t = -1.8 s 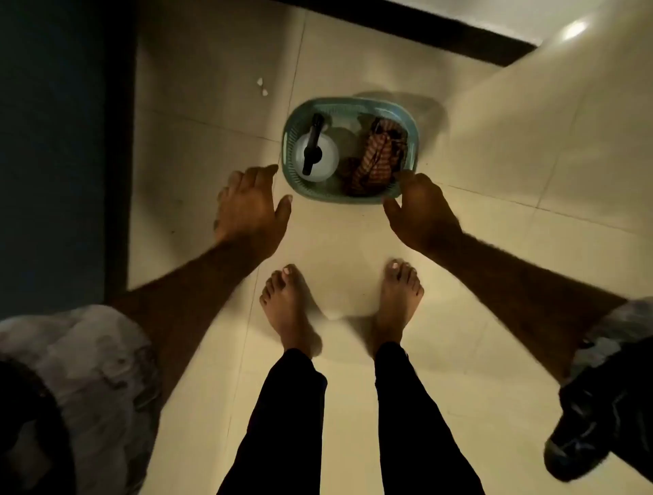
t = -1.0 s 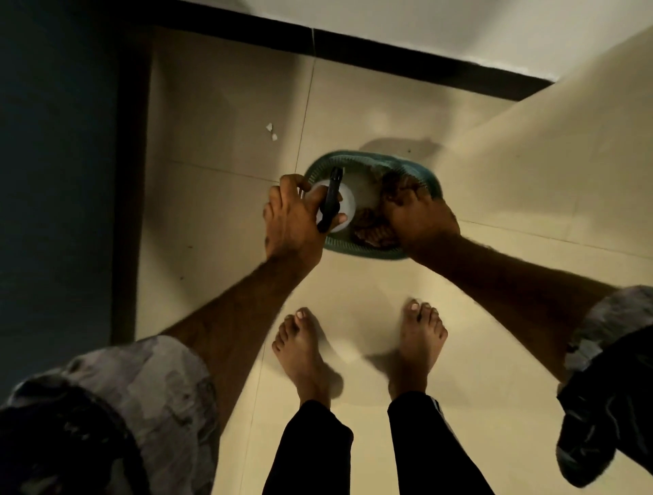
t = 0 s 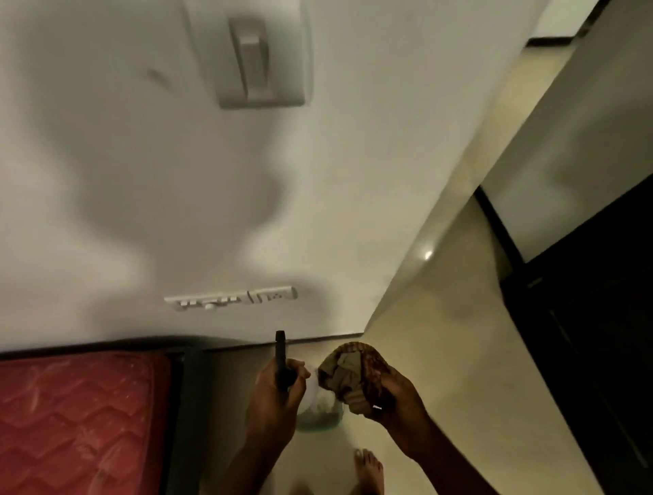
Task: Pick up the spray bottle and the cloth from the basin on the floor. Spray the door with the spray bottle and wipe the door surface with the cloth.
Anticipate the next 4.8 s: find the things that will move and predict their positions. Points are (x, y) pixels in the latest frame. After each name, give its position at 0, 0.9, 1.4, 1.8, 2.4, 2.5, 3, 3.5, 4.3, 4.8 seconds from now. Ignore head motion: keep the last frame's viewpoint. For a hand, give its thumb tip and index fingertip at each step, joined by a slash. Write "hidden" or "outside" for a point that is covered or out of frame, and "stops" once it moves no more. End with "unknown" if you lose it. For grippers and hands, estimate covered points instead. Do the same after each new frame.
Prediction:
white spray bottle with black trigger: (289, 380) outside outside outside outside outside hidden hidden hidden hidden
red and beige checked cloth: (354, 376) outside outside outside hidden hidden hidden hidden hidden hidden
left hand: (303, 376)/(306, 373) outside outside outside outside outside unknown
right hand: (368, 374)/(356, 371) outside outside outside unknown

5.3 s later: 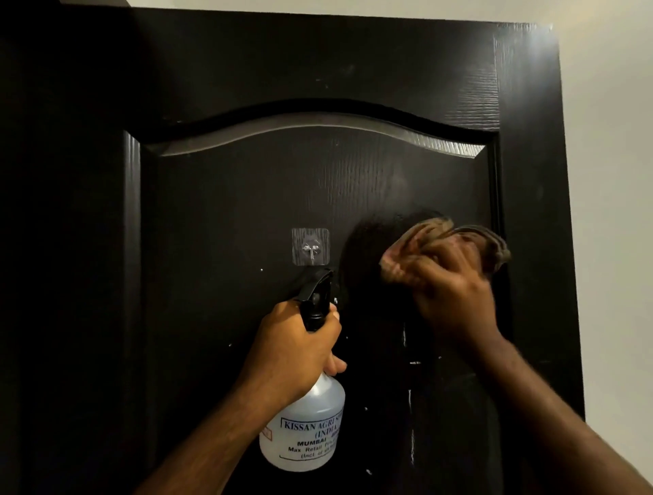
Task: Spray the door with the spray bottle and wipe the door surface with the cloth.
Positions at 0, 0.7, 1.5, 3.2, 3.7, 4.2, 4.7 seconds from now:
white spray bottle with black trigger: (309, 378) (301, 385) (389, 384) hidden hidden (330, 452) (294, 493)
red and beige checked cloth: (441, 251) (439, 258) (491, 266) hidden hidden (403, 396) (382, 391)
left hand: (332, 308)/(337, 326) (314, 343)/(308, 354) (398, 329)/(405, 321) unknown
right hand: (410, 278)/(408, 264) (410, 280)/(413, 270) (456, 279)/(463, 268) unknown

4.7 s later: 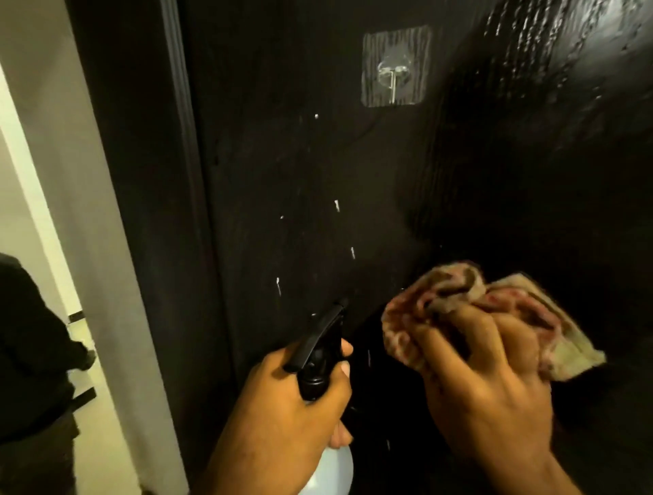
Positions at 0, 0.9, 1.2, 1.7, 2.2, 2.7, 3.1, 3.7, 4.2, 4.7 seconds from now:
white spray bottle with black trigger: (320, 393) outside (275, 488) (230, 428) (227, 366) (225, 296) (155, 279) (154, 311) (151, 376) (193, 461)
red and beige checked cloth: (482, 316) (510, 225) (372, 374) (446, 93) (350, 321) (331, 276) (302, 97) (274, 192) (275, 262) (317, 387)
left hand: (344, 366)/(356, 355) (324, 417)/(330, 392) (314, 379)/(321, 363) (269, 347)/(279, 326) (262, 284)/(274, 269) (251, 252)/(257, 263) (191, 263)/(192, 251) (180, 278)/(186, 266) (189, 303)/(198, 294) (239, 390)/(245, 375)
right hand: (434, 342)/(424, 325) (459, 257)/(465, 244) (334, 423)/(320, 397) (378, 141)/(393, 132) (306, 371)/(295, 350) (272, 319)/(273, 308) (272, 138)/(265, 131) (254, 220)/(253, 218) (257, 277)/(253, 270) (293, 403)/(290, 396)

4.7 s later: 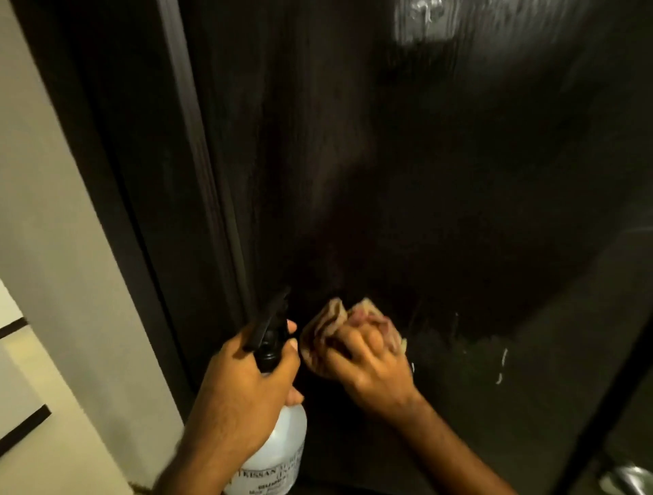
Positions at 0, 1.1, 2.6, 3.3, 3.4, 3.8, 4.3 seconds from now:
white spray bottle with black trigger: (269, 406) (345, 438) (425, 488) (387, 491) (396, 486) (432, 445) (486, 418)
red and beige checked cloth: (349, 331) (459, 293) (523, 395) (451, 431) (467, 404) outside (582, 416)
left hand: (294, 338)/(298, 323) (359, 382)/(364, 364) (445, 438)/(451, 425) (409, 431)/(413, 414) (418, 426)/(424, 408) (455, 383)/(466, 366) (505, 375)/(521, 360)
right hand: (331, 348)/(324, 344) (443, 309)/(437, 303) (501, 407)/(503, 402) (427, 448)/(423, 436) (446, 418)/(443, 413) outside (540, 423)/(544, 409)

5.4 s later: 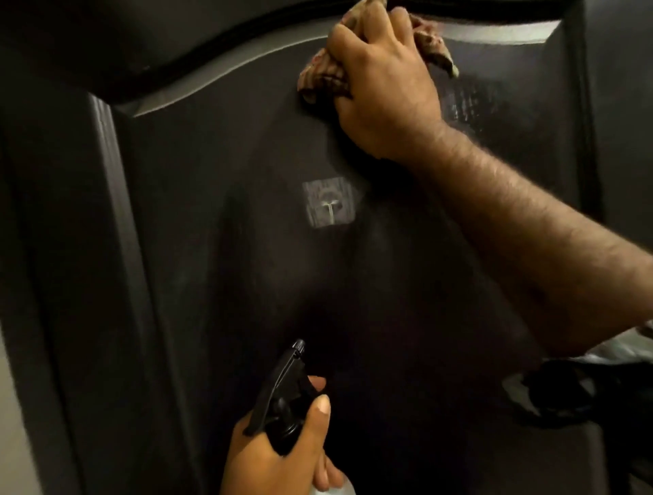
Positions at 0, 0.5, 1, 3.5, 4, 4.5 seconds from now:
white spray bottle with black trigger: (291, 424) (190, 459) outside hidden outside outside
red and beige checked cloth: (367, 51) (209, 151) (226, 377) (613, 435) (645, 272) outside
left hand: (327, 404)/(332, 393) (237, 424)/(236, 411) (184, 459)/(194, 437) unknown
right hand: (341, 82)/(337, 32) (175, 200)/(152, 163) (196, 444)/(185, 433) (600, 448)/(604, 444) (649, 273)/(637, 263) (648, 417)/(652, 423)

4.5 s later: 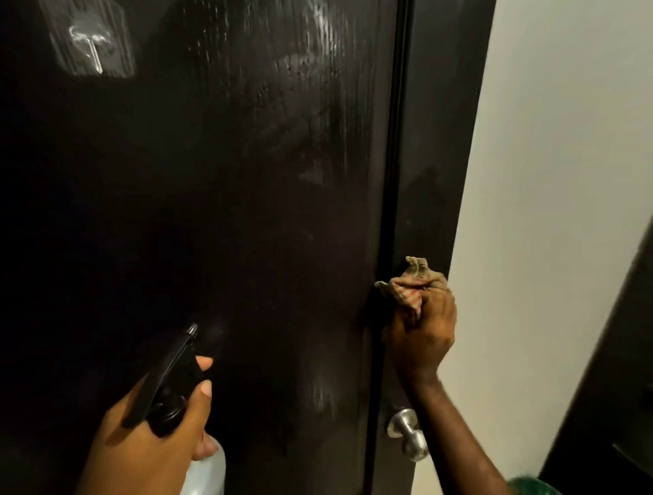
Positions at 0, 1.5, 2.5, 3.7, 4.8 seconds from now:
white spray bottle with black trigger: (179, 424) outside outside outside outside
red and beige checked cloth: (414, 289) (17, 450) (80, 346) (394, 362) (356, 345)
left hand: (210, 393)/(211, 363) outside outside (224, 474)/(223, 446) (199, 457)/(200, 457)
right hand: (404, 293)/(405, 297) outside (73, 359)/(71, 362) (389, 384)/(394, 373) (341, 365)/(350, 359)

